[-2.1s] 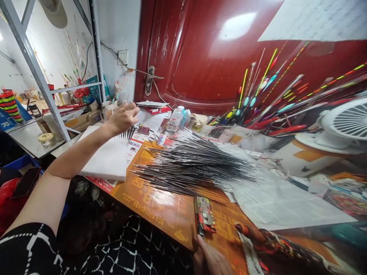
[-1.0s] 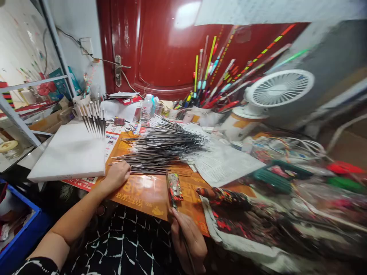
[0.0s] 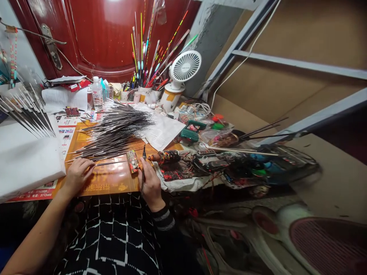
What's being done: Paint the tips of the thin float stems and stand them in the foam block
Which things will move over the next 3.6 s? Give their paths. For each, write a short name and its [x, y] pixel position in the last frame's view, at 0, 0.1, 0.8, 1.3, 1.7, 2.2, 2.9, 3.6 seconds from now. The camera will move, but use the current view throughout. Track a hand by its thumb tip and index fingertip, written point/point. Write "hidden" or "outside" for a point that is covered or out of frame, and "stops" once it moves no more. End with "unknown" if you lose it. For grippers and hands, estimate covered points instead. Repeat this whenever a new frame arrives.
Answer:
thin paint brush: [143, 172] [143, 170] [126, 193] [109, 202] [108, 201] [108, 201] [112, 202] [138, 193]
right hand: [141, 172]/[143, 159] [141, 172]/[143, 159] [123, 190]/[121, 181] [107, 196]/[101, 190] [107, 196]/[101, 188] [107, 195]/[101, 189] [111, 197]/[105, 190] [134, 188]/[132, 181]

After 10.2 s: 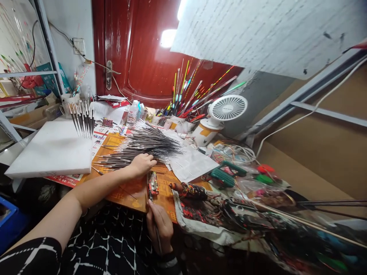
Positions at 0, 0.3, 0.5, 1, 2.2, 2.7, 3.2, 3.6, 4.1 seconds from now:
thin paint brush: [154, 219] [157, 219] [160, 219] [182, 222] [164, 190] [139, 207] [124, 206] stops
thin black float stem: [143, 170] [126, 175] [117, 185] [131, 172] [125, 172] [126, 174] stops
thin black float stem: [146, 167] [133, 173] [124, 178] [130, 176] stops
left hand: [152, 164]/[153, 165] [132, 177]/[133, 174] [109, 183]/[111, 180] [129, 174]/[129, 175] [116, 170]/[118, 169] [119, 173]/[120, 175] stops
right hand: [150, 208]/[150, 201] [153, 209]/[153, 202] [155, 209]/[154, 202] [175, 212]/[175, 202] [159, 193]/[167, 181] [137, 202]/[138, 193] [122, 202]/[120, 192] stops

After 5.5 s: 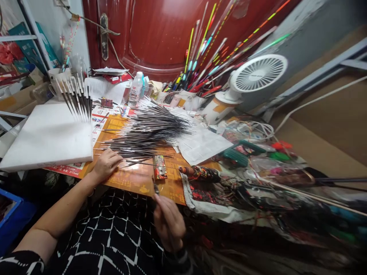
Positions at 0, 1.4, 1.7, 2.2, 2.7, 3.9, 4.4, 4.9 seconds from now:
thin paint brush: [161, 210] outside outside [177, 211] [160, 196] stops
thin black float stem: [131, 162] [133, 154] [133, 154] [132, 159] [132, 159] [132, 159] [86, 121] [79, 103]
left hand: [121, 159]/[123, 161] [119, 155]/[126, 150] [120, 156]/[127, 152] [122, 158]/[123, 158] [122, 158]/[124, 158] [121, 158]/[123, 158] [73, 112]/[78, 112] [80, 91]/[77, 97]
right hand: [157, 206]/[155, 197] outside/[356, 236] outside [171, 208]/[171, 199] [154, 189]/[157, 182] [156, 189]/[159, 181] [157, 194]/[158, 191] [156, 195]/[157, 192]

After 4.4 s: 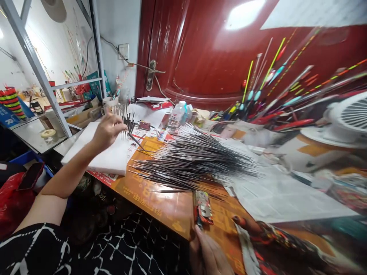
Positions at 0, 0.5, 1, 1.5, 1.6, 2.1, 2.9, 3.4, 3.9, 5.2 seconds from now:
thin paint brush: [203, 243] [200, 240] [200, 244] [206, 252] [209, 252] [233, 249] [223, 222] [189, 231] [160, 220] [195, 243]
thin black float stem: [131, 136] [127, 121] hidden hidden hidden hidden hidden hidden hidden hidden
thin black float stem: [171, 192] [171, 192] [171, 192] [170, 188] [170, 186] [169, 182] [167, 181] [168, 184] stops
left hand: [123, 127]/[126, 128] [131, 112]/[127, 116] [127, 113]/[127, 116] [159, 189]/[156, 189] [157, 184]/[155, 186] [157, 177]/[157, 178] [155, 176]/[157, 176] [159, 181]/[159, 181] stops
right hand: [195, 236]/[197, 230] [194, 237]/[196, 231] [192, 236]/[195, 228] [199, 235]/[201, 225] [201, 237]/[202, 226] [225, 236]/[231, 225] [216, 221]/[233, 209] [183, 224]/[189, 214] [158, 214]/[159, 203] [187, 231]/[190, 221]

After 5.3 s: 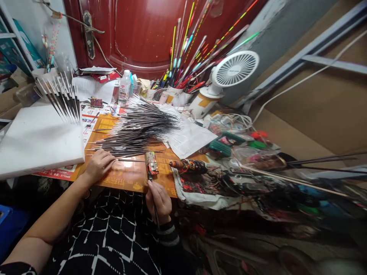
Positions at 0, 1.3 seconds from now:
thin paint brush: [153, 196] [152, 189]

